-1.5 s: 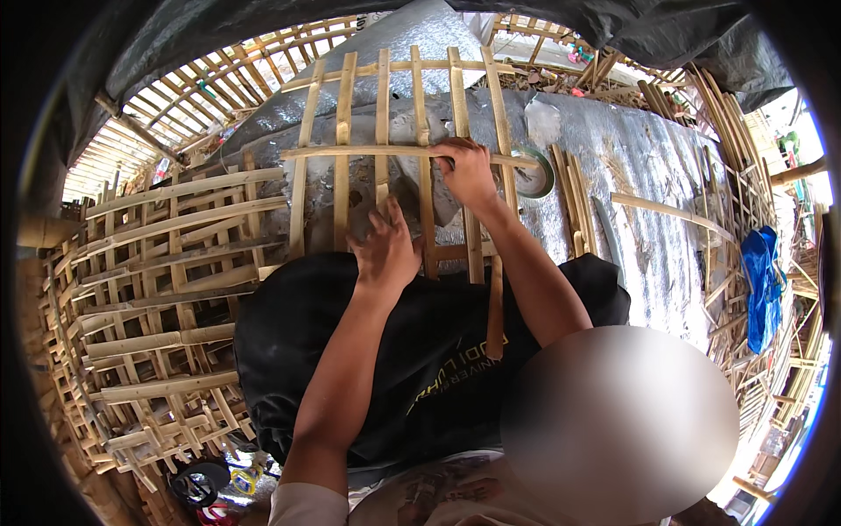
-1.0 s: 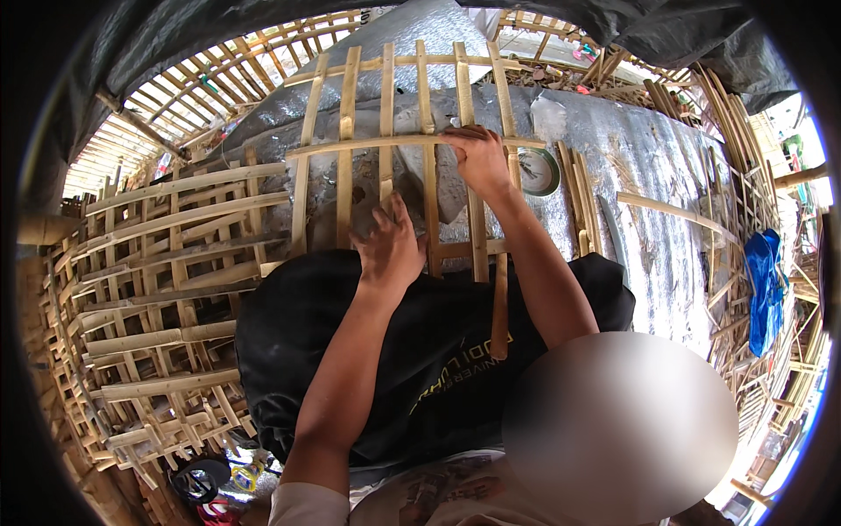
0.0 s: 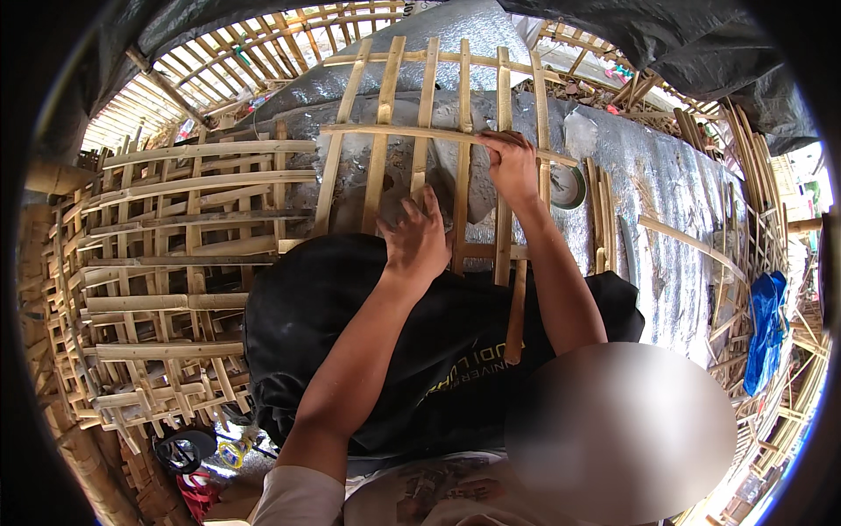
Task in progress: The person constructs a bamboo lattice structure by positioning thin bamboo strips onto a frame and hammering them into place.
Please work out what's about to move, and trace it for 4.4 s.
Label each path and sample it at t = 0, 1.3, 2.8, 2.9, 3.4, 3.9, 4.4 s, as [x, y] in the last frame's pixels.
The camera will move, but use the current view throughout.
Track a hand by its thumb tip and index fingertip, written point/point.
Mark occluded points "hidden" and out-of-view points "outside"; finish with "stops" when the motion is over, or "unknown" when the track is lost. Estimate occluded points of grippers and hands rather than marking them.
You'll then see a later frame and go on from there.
bamboo lattice frame: [442, 139] [437, 136] [440, 105] [439, 103] [439, 107] [439, 126] [440, 136]
thin bamboo strip: [449, 135] [453, 136] [611, 118] [604, 113] [472, 127] [446, 127] [443, 134]
left hand: [447, 235]/[423, 187] [427, 197]/[410, 166] [409, 187]/[408, 199] [409, 187]/[407, 199] [411, 187]/[407, 203] [414, 188]/[407, 207] [416, 192]/[408, 202]
right hand: [494, 149]/[479, 138] [557, 154]/[555, 162] [665, 175]/[662, 180] [662, 173]/[659, 177] [584, 151]/[580, 153] [561, 153]/[558, 155] [555, 154]/[552, 156]

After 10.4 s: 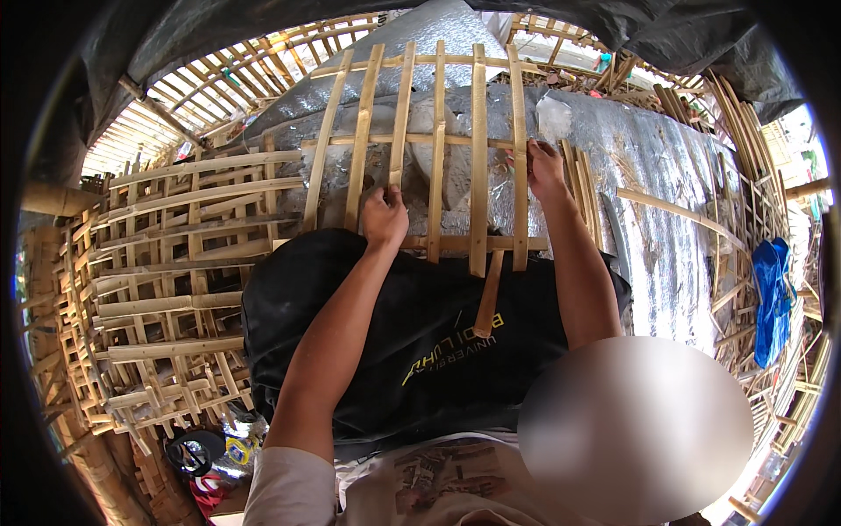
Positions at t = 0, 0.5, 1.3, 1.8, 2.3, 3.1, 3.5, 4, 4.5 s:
left hand: [395, 186]/[392, 199] [394, 184]/[388, 195] [394, 186]/[392, 196] [394, 186]/[391, 195] [393, 186]/[393, 195] [393, 185]/[392, 197] [393, 183]/[392, 198] [391, 183]/[392, 190] [318, 126]/[301, 121]

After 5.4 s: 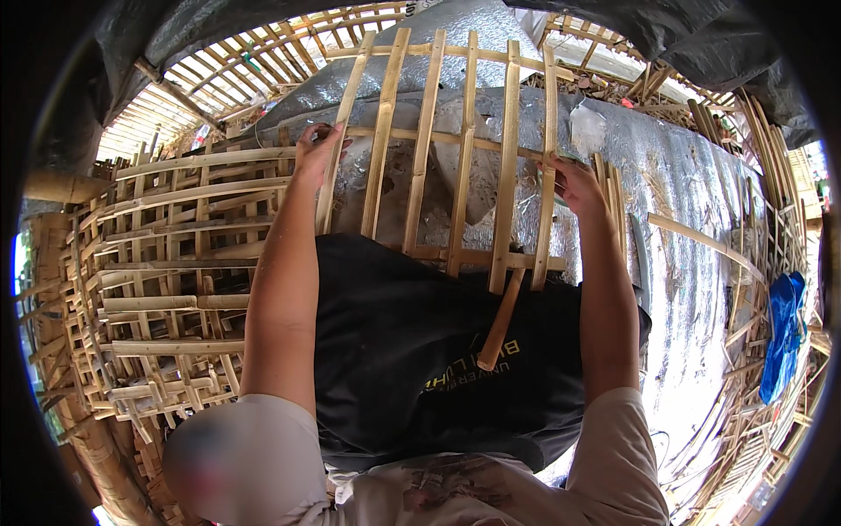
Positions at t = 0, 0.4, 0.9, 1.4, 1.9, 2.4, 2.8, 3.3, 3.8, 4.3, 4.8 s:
bamboo lattice frame: [445, 135] [445, 135] [444, 136] [455, 97] [416, 68] [425, 106] [437, 125] [435, 115] stops
thin bamboo strip: [445, 137] [445, 137] [444, 137] [455, 97] [422, 68] [435, 105] [444, 119] [442, 119] [439, 115] [438, 111] [438, 107]
left hand: [341, 125]/[332, 128] [341, 126]/[329, 127] [340, 128]/[328, 126] [335, 75]/[324, 71] [313, 14]/[310, 11] [346, 33]/[349, 31] [380, 44]/[382, 42] [380, 42]/[368, 28] [409, 142]/[398, 141] [406, 130]/[392, 141] [422, 113]/[400, 127]
right hand: [550, 156]/[547, 156] [551, 154]/[549, 157] [552, 154]/[548, 155] [568, 136]/[563, 135] [543, 144]/[530, 143] [511, 183]/[504, 184] [503, 195]/[501, 203] [494, 198]/[494, 204] [493, 194]/[493, 195] [491, 192]/[495, 191] [490, 194]/[498, 197]

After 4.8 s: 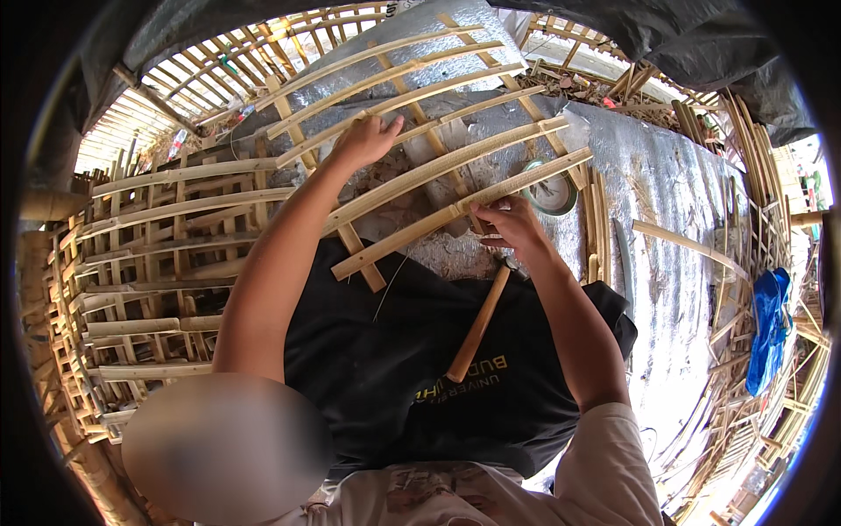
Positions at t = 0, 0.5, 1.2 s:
thin bamboo strip: [420, 116] [427, 123] [433, 132]
left hand: [404, 121]/[381, 135] [424, 107]/[401, 110] [433, 114]/[409, 114]

